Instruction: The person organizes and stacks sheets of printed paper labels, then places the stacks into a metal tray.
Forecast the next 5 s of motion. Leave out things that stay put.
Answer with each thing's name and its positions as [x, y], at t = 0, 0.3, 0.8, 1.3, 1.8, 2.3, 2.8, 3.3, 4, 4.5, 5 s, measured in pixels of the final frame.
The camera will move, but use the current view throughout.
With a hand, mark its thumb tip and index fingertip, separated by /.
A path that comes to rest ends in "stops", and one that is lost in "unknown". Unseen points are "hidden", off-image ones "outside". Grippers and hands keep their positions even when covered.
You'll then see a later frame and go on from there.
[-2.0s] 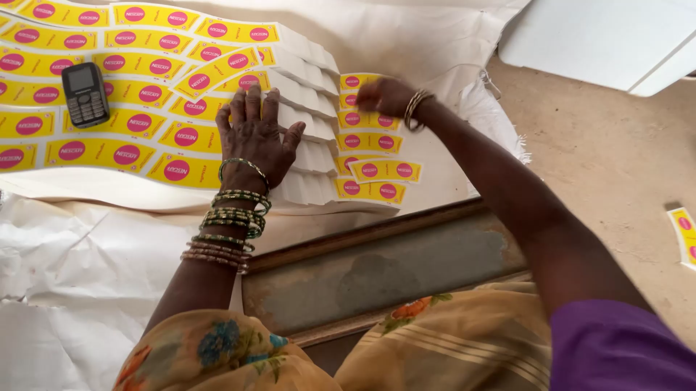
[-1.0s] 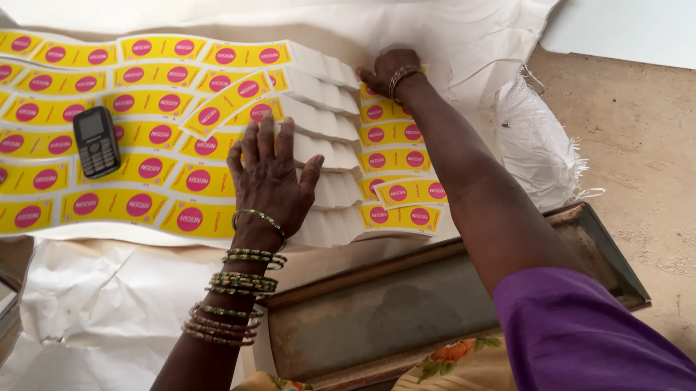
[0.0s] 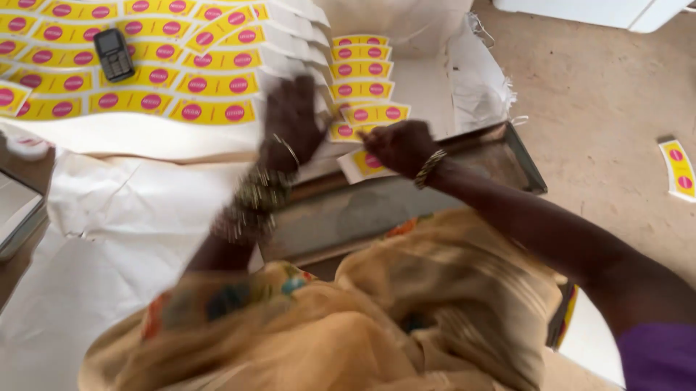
stack of yellow printed labels: [364, 164] [340, 204] [341, 195] [339, 202] [310, 202] [284, 232] [284, 222] hidden hidden hidden hidden
stack of yellow printed labels: [360, 41] [360, 41] [360, 41] [360, 41] [360, 41] [360, 41] [360, 41] [360, 41] [360, 41] [381, 41] [388, 38]
stack of yellow printed labels: [255, 233] [255, 233] [255, 233] [255, 233] [255, 233] [278, 231] [274, 224] hidden hidden hidden hidden
left hand: [340, 116]/[305, 78] [345, 213]/[333, 196] [340, 211]/[335, 195] [328, 211]/[325, 193] [248, 184]/[226, 168] [274, 209]/[259, 195] [288, 201]/[258, 182] [284, 216]/[284, 187] [319, 79]/[302, 54] [338, 63]/[304, 32] [339, 65]/[307, 30]
right hand: [362, 135]/[378, 145] [339, 195]/[347, 187] [343, 202]/[332, 177] [364, 204]/[353, 187] [329, 220]/[339, 208] [283, 241]/[308, 216] [284, 245]/[301, 213] [288, 252]/[289, 242] [415, 69]/[425, 66] [373, 36]/[389, 48] [370, 48]/[380, 51]

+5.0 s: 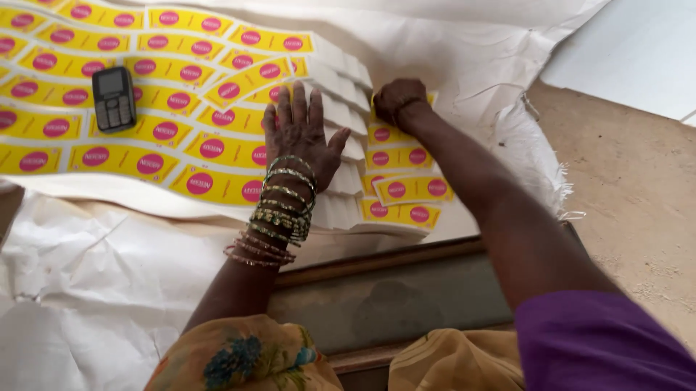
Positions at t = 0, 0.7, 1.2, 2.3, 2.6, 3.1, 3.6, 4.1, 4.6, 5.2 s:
stack of yellow printed labels: [400, 102] [395, 104] [389, 104] [382, 134] [545, 251] outside outside hidden outside outside
single yellow printed label: hidden hidden hidden hidden [573, 134] [328, 299] hidden hidden hidden hidden
left hand: [346, 132]/[314, 89] [349, 132]/[316, 91] [346, 135]/[313, 94] [414, 205]/[388, 174] [416, 207]/[394, 185] [323, 306]/[324, 305] [331, 337]/[332, 319] outside outside/[538, 373] outside/[545, 342]
right hand: [377, 104]/[388, 106] [385, 89]/[396, 103] [399, 80]/[404, 94] [401, 129]/[412, 111] [535, 137]/[528, 121] [437, 255]/[417, 239] [354, 339]/[351, 290] outside/[556, 365] outside/[677, 383] outside/[679, 363]

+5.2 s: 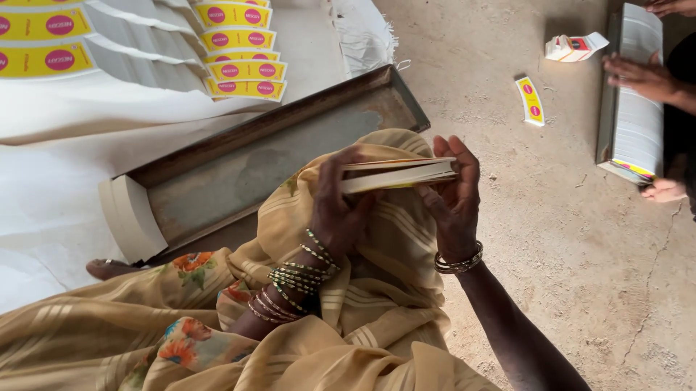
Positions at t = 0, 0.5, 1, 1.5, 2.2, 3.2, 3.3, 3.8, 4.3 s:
stack of yellow printed labels: [397, 175] [392, 182] [388, 182] [385, 181] [395, 186] [404, 187] [413, 181] [398, 180] [396, 176]
left hand: [378, 193]/[362, 146] [371, 194]/[355, 163] [366, 194]/[365, 158] [369, 200]/[341, 161] [361, 195]/[356, 178] [396, 198]/[385, 168] [411, 203]/[406, 168] [356, 199]/[363, 166] [355, 193]/[349, 162]
right hand: [419, 188]/[453, 140] [416, 191]/[454, 144] [404, 201]/[406, 149] [406, 196]/[439, 148] [412, 200]/[419, 170] [418, 199]/[426, 172] [411, 202]/[419, 171] [414, 188]/[420, 163] [427, 191]/[437, 153]

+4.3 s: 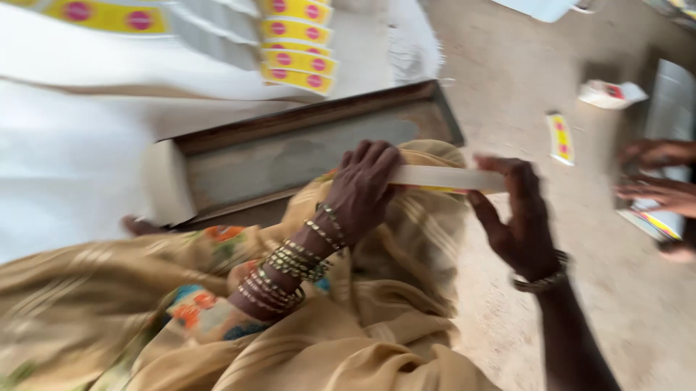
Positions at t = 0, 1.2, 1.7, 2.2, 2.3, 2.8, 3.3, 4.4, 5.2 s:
stack of yellow printed labels: [174, 181] [188, 186] [191, 180] [193, 181] [194, 185] [188, 183] [194, 183] [194, 184] [192, 192]
stack of yellow printed labels: [444, 179] [208, 182] [207, 178] [206, 180] [206, 181] [202, 181] [203, 178] [202, 181] [200, 188]
stack of yellow printed labels: [159, 185] [176, 190] [180, 182] [181, 186] [184, 194] [175, 186] [187, 202] stops
left hand: [399, 191]/[399, 161] [193, 199]/[170, 132] [187, 184]/[173, 134] [195, 169]/[186, 134] [198, 161]/[192, 135] [191, 166]/[181, 131] [190, 152]/[178, 132] [182, 150]/[184, 139] [197, 152]/[195, 141]
right hand: [472, 197]/[489, 161] [215, 196]/[231, 173] [218, 195]/[226, 178] [210, 195]/[216, 164] [209, 195]/[215, 164] [206, 193]/[215, 160] [202, 195]/[212, 165] [202, 197]/[211, 169] [201, 200]/[211, 173]

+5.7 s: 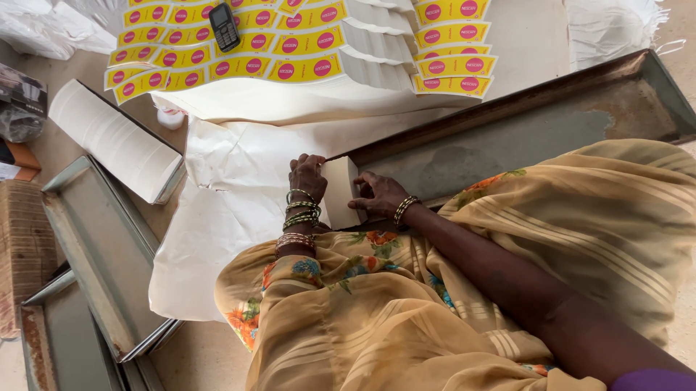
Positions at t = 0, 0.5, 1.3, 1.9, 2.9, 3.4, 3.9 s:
left hand: [317, 171]/[323, 162] [326, 170]/[326, 163] [332, 169]/[328, 163] [332, 168]/[333, 161] [362, 17]/outside [368, 10]/outside [377, 6]/[353, 3]
right hand: [349, 207]/[358, 182] [350, 210]/[360, 184] [348, 210]/[358, 185] [342, 215]/[354, 188] [436, 34]/[444, 19] [401, 8]/[428, 23] [411, 20]/[424, 23]

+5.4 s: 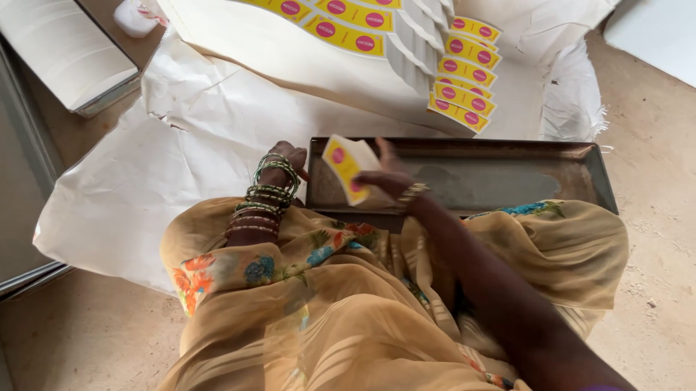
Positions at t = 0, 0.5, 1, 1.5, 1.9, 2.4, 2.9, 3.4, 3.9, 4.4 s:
stack of yellow printed labels: [359, 172] outside outside outside [690, 231] outside outside stops
stack of yellow printed labels: [346, 169] outside outside outside [693, 232] outside outside stops
stack of yellow printed labels: [370, 174] [691, 195] outside outside outside outside outside stops
stack of yellow printed labels: [473, 28] [473, 28] [473, 28] [473, 28] [473, 28] [473, 28] [462, 52] [464, 54] [573, 75] [461, 153]
left hand: [304, 161]/[297, 173] [298, 158]/[289, 176] [309, 169]/[293, 166] [533, 128]/[526, 106] [504, 96]/[497, 65] [423, 51]/[402, 12] [422, 52]/[401, 14] [421, 54]/[401, 17] [412, 60]/[396, 22] [464, 178]/[449, 144]
right hand: [356, 181]/[381, 137] outside outside/[691, 190] outside [655, 196]/[661, 193] [484, 68]/[486, 66] [441, 52]/[452, 71] [441, 72]/[444, 70] [594, 66]/[598, 70] [465, 134]/[476, 146]

